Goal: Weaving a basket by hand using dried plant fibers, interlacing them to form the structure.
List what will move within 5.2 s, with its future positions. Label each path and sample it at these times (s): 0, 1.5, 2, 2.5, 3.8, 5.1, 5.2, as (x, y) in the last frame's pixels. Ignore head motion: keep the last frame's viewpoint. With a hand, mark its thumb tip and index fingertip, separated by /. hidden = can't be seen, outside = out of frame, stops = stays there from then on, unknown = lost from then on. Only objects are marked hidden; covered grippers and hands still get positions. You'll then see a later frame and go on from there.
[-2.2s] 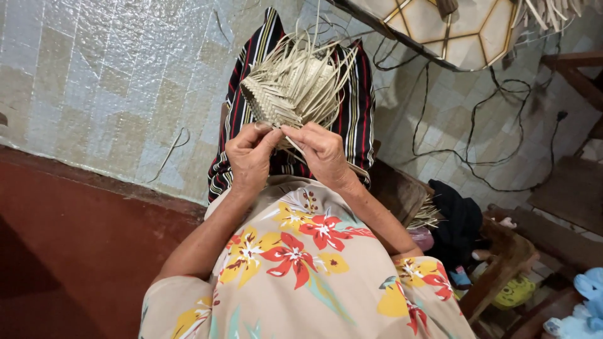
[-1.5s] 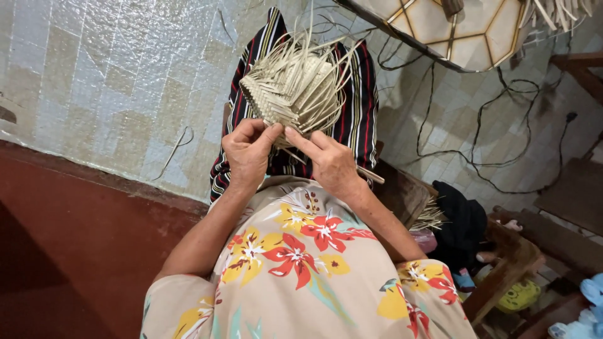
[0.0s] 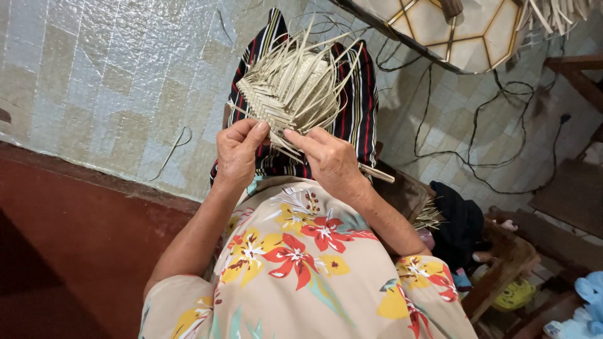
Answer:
thin stick weaving tool: (367, 169) (362, 157) (362, 157) (362, 158) (366, 161) (356, 170) (356, 169)
left hand: (265, 124)/(269, 131) (267, 135)/(265, 137) (279, 147)/(276, 140) (277, 141)/(272, 136) (277, 142)/(273, 138) (279, 135)/(268, 138) (278, 133)/(267, 139)
right hand: (304, 142)/(283, 134) (298, 143)/(291, 140) (296, 145)/(290, 145) (297, 147)/(292, 144) (300, 148)/(297, 141) (300, 141)/(279, 132) (302, 141)/(279, 132)

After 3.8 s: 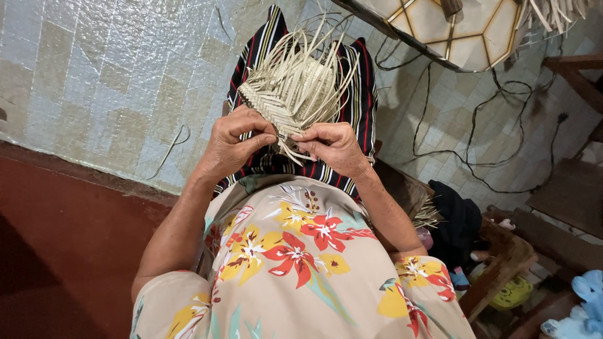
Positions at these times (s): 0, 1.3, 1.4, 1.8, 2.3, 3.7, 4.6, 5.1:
thin stick weaving tool: (367, 158) (357, 167) (357, 166) (372, 177) (358, 154) (356, 137) hidden hidden
left hand: (277, 138)/(274, 135) (279, 132)/(268, 135) (279, 130)/(268, 136) (279, 125)/(268, 132) (282, 135)/(279, 122) (277, 122)/(278, 126) (282, 127)/(283, 125) (277, 123)/(280, 126)
right hand: (300, 145)/(298, 138) (300, 138)/(279, 128) (303, 137)/(279, 128) (321, 149)/(314, 125) (284, 140)/(291, 136) (293, 126)/(296, 128) (294, 126)/(292, 127) (289, 95)/(283, 97)

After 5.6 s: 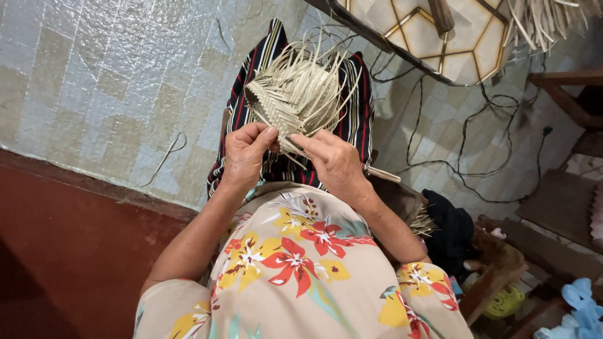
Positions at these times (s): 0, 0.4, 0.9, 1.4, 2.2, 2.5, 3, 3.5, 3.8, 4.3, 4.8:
thin stick weaving tool: (374, 171) (370, 174) (368, 174) (359, 170) (357, 167) (358, 167) (360, 163) (364, 164) stops
left hand: (273, 131)/(277, 134) (273, 130)/(277, 135) (278, 134)/(280, 138) (277, 134)/(277, 141) (275, 134)/(275, 141) (278, 134)/(279, 142) (274, 142)/(275, 136) (282, 145)/(279, 139) stops

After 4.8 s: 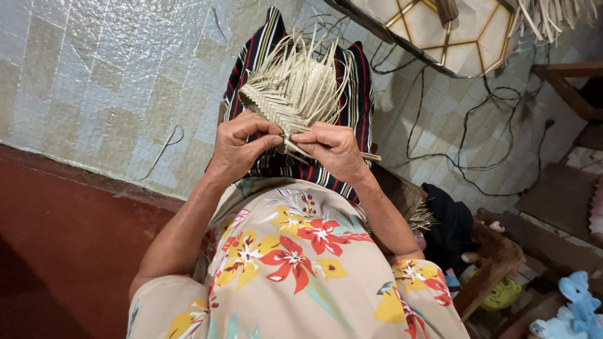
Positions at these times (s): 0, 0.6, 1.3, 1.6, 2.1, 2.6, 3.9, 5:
thin stick weaving tool: (367, 155) (361, 165) (357, 168) (359, 168) (373, 164) (363, 158) (363, 164) (358, 158)
left hand: (282, 139)/(278, 134) (264, 131)/(261, 139) (273, 129)/(268, 130) (272, 126)/(267, 128) (281, 131)/(272, 132) (259, 127)/(261, 140) (268, 128)/(271, 143) (277, 142)/(273, 138)
right hand: (298, 144)/(295, 141) (295, 136)/(287, 130) (298, 139)/(275, 129) (304, 140)/(282, 129) (310, 134)/(281, 123) (295, 140)/(276, 129) (295, 141)/(280, 137) (291, 145)/(287, 148)

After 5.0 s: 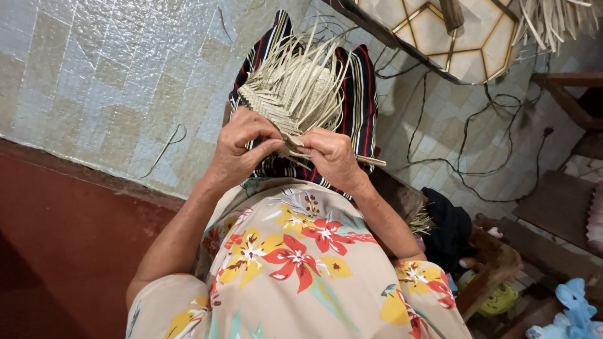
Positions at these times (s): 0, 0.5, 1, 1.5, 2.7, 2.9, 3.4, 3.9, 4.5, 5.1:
thin stick weaving tool: (364, 159) (366, 166) (364, 163) (366, 161) (360, 171) (367, 173) (354, 158) (362, 157) hidden hidden
right hand: (298, 145)/(294, 148) (299, 146)/(298, 144) (297, 145)/(296, 145) (298, 147)/(297, 148) (305, 142)/(283, 135) (315, 146)/(291, 136) (319, 151)/(318, 129) (290, 137)/(298, 136) (295, 135)/(301, 137) (304, 134)/(310, 129)

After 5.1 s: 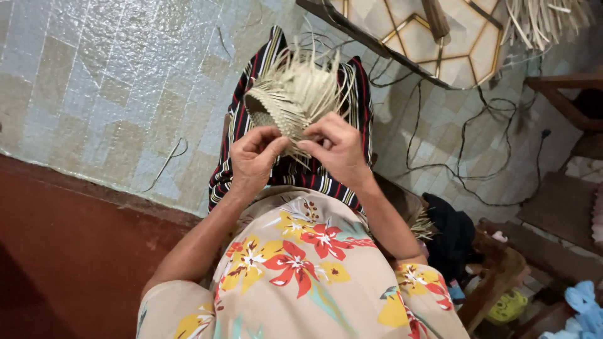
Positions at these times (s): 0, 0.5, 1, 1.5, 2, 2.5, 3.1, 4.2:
left hand: (287, 139)/(282, 137) (276, 136)/(270, 133) (269, 132)/(265, 131) (261, 133)/(261, 134) (254, 125)/(257, 130) (264, 133)/(264, 133) (259, 126)/(259, 127) (297, 141)/(295, 131)
right hand: (299, 141)/(305, 136) (285, 140)/(293, 142) (280, 138)/(288, 139) (278, 138)/(286, 139) (280, 138)/(287, 140) (279, 138)/(286, 140) (283, 139)/(289, 140) (310, 132)/(310, 136)

